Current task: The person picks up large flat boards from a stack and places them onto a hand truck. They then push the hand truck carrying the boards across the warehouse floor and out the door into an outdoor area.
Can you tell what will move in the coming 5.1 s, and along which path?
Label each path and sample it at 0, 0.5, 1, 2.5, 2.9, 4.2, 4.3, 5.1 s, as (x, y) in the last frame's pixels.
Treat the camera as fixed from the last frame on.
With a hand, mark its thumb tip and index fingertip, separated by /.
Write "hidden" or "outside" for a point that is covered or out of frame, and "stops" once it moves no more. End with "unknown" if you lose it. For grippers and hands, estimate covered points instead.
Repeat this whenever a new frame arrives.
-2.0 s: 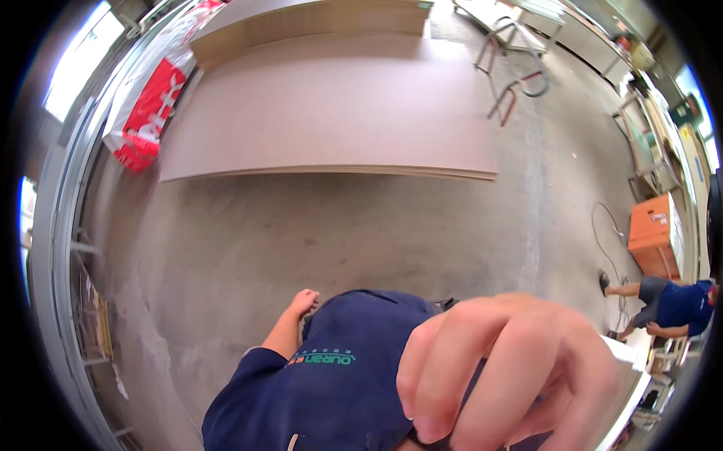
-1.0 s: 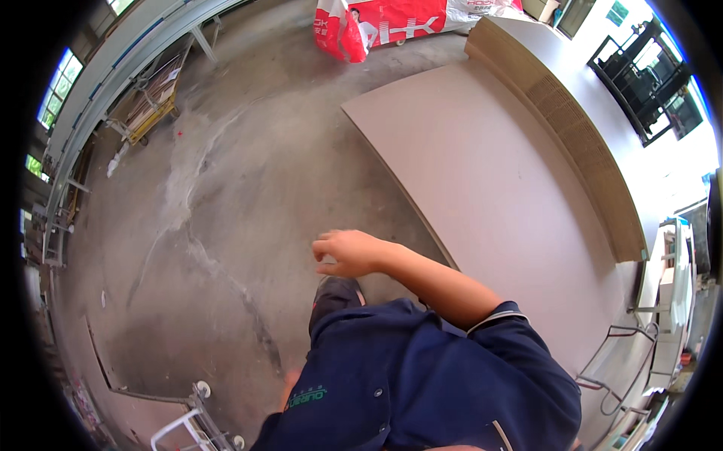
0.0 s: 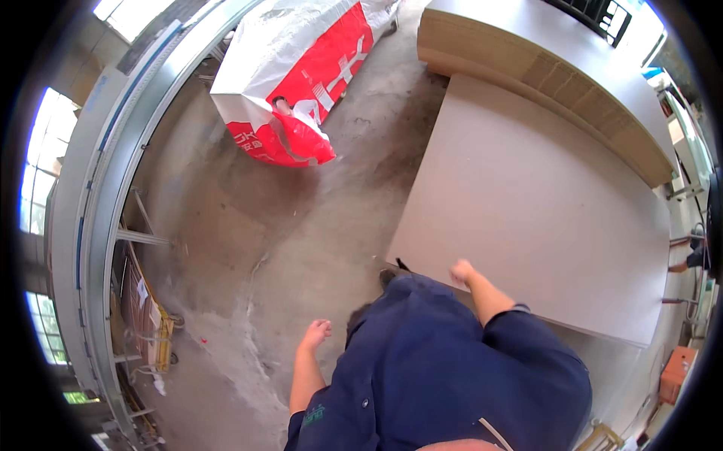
large grey laminated board: (576, 52) (576, 52) (576, 52) (576, 52) (576, 52) (525, 15) (524, 12) (519, 4)
left hand: (320, 319)/(322, 321) (265, 222)/(266, 227) (331, 84)/(332, 88) (425, 19)/(426, 22) (428, 19)/(426, 24) (429, 8)/(426, 11) (431, 4)/(428, 5) (443, 15)/(439, 24)
right hand: (448, 265)/(449, 269) (399, 135)/(398, 138) (422, 172)/(421, 175) (430, 48)/(429, 50) (424, 57)/(424, 57) (431, 55)/(430, 55) (438, 48)/(436, 50) (443, 30)/(445, 35)

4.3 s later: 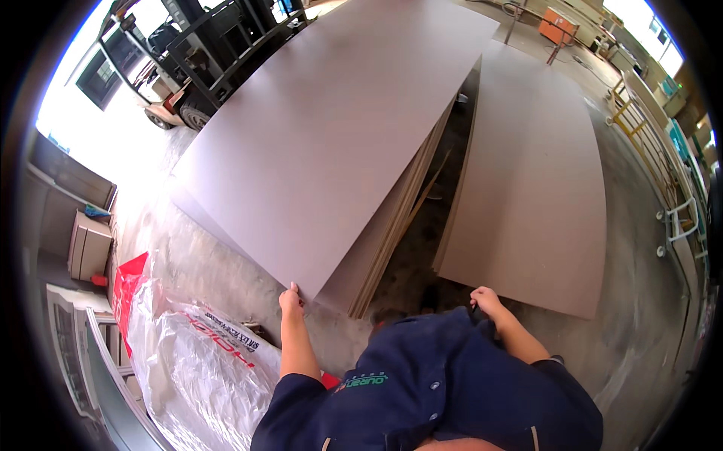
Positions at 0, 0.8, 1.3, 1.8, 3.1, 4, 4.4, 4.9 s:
large grey laminated board: (345, 117) (393, 123) (491, 135) (520, 144) (577, 177) (563, 187) stops
left hand: (293, 283)/(297, 290) (424, 282)/(433, 290) (368, 266)/(379, 264) (426, 247)/(428, 250) (561, 280)/(558, 282) (543, 289)/(540, 291) (549, 291)/(546, 294) (554, 298)/(552, 300)
right hand: (472, 294)/(471, 296) (450, 284)/(451, 282) (525, 312)/(523, 306) (562, 320)/(560, 319) (616, 300)/(610, 299) (611, 304)/(605, 304) stops

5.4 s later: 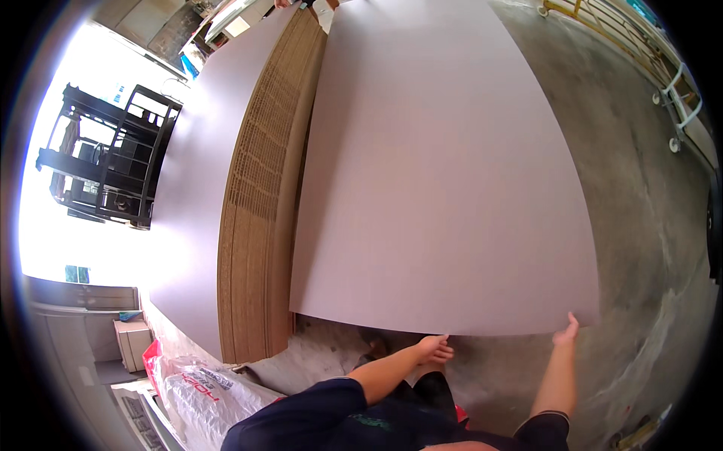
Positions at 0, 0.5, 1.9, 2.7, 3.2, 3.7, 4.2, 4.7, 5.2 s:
large grey laminated board: (432, 156) (448, 127) stops
large grey laminated board: (199, 163) (199, 163) (199, 163) (207, 254) (211, 232) (199, 222) (196, 231) (204, 231) (215, 229)
left hand: (444, 333)/(447, 341) (333, 371)/(331, 373) (228, 354)/(236, 353) (220, 352)/(225, 358) (228, 353)/(233, 357) (235, 363)/(243, 370) (289, 380)/(298, 379) (249, 371)/(264, 364) (252, 369)/(262, 366)
right hand: (571, 311)/(568, 310) (541, 332)/(543, 333) (377, 349)/(383, 344) (369, 361)/(377, 357) (393, 385)/(395, 383) (321, 336)/(324, 333) (288, 368)/(295, 368) (317, 364)/(323, 362) (339, 380)/(344, 378)

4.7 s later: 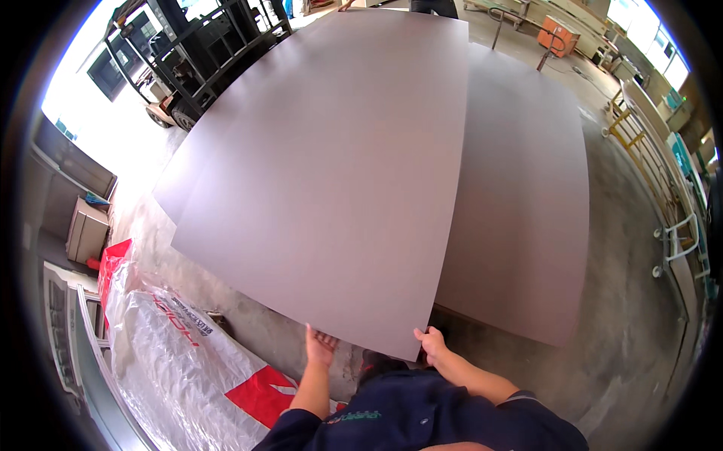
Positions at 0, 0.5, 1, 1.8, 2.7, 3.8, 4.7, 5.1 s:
large grey laminated board: (345, 152) (361, 158) (393, 187) (428, 195) (418, 175) (513, 207) (513, 202) (514, 198)
left hand: (309, 325)/(325, 322) (308, 324)/(315, 325) (338, 360)/(348, 359) (293, 349)/(299, 349) (340, 342)/(349, 341) (453, 338)/(455, 340) (464, 326)/(463, 330) (473, 313)/(473, 317)
right hand: (415, 330)/(416, 331) (437, 349)/(438, 349) (468, 384)/(469, 383) (481, 404)/(479, 404) (474, 375)/(472, 374) (538, 371)/(533, 371) (542, 357)/(537, 357) (548, 343)/(543, 343)

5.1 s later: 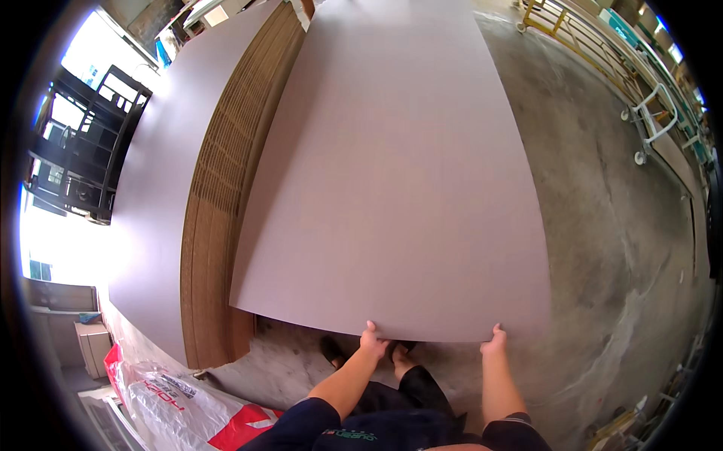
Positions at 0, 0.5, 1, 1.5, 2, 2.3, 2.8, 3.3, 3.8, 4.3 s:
large grey laminated board: (390, 156) (395, 154) (389, 160) (390, 179) (395, 200) (394, 200) (461, 118) stops
large grey laminated board: (162, 163) (162, 163) (162, 163) (162, 163) (162, 163) (162, 163) (162, 163) (169, 243) (170, 268) (141, 271)
left hand: (370, 321)/(378, 322) (376, 315)/(386, 316) (366, 341)/(371, 347) (331, 383)/(333, 387) (342, 384)/(344, 387) (330, 394)/(332, 396) (298, 390)/(300, 392) (191, 376)/(197, 384) (179, 357)/(186, 360) (214, 373)/(221, 376)
right hand: (499, 322)/(494, 321) (500, 313)/(496, 314) (499, 314)/(497, 310) (513, 307)/(506, 307) (507, 305)/(503, 307) (500, 315)/(498, 322) (478, 336)/(480, 335) (391, 371)/(396, 366) (327, 387)/(332, 383) (228, 368)/(233, 367)

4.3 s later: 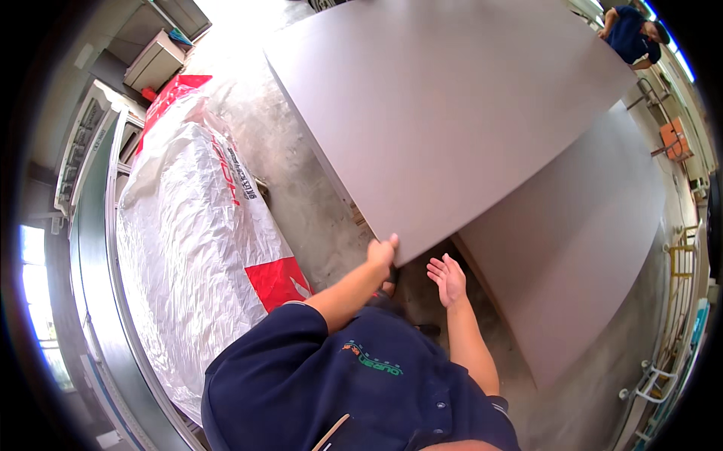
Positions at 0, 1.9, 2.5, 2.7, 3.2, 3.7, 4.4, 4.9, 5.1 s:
large grey laminated board: (452, 96) (595, 215) (608, 241) (616, 253) (616, 282) (613, 277) (616, 258) (574, 229) (574, 229)
left hand: (395, 237)/(389, 243) (487, 297)/(488, 297) (497, 303)/(493, 305) (509, 312)/(502, 314) (517, 334)/(511, 336) (509, 309)/(504, 312) (515, 295)/(510, 298) (515, 315)/(502, 318) (512, 309)/(502, 310)
right hand: (449, 259)/(442, 258) (534, 369)/(529, 364) (521, 367)/(519, 365) (525, 375)/(524, 373) (535, 395)/(534, 394) (530, 382)/(529, 380) (536, 371)/(534, 369) (529, 379)/(527, 378) (523, 379)/(521, 378)

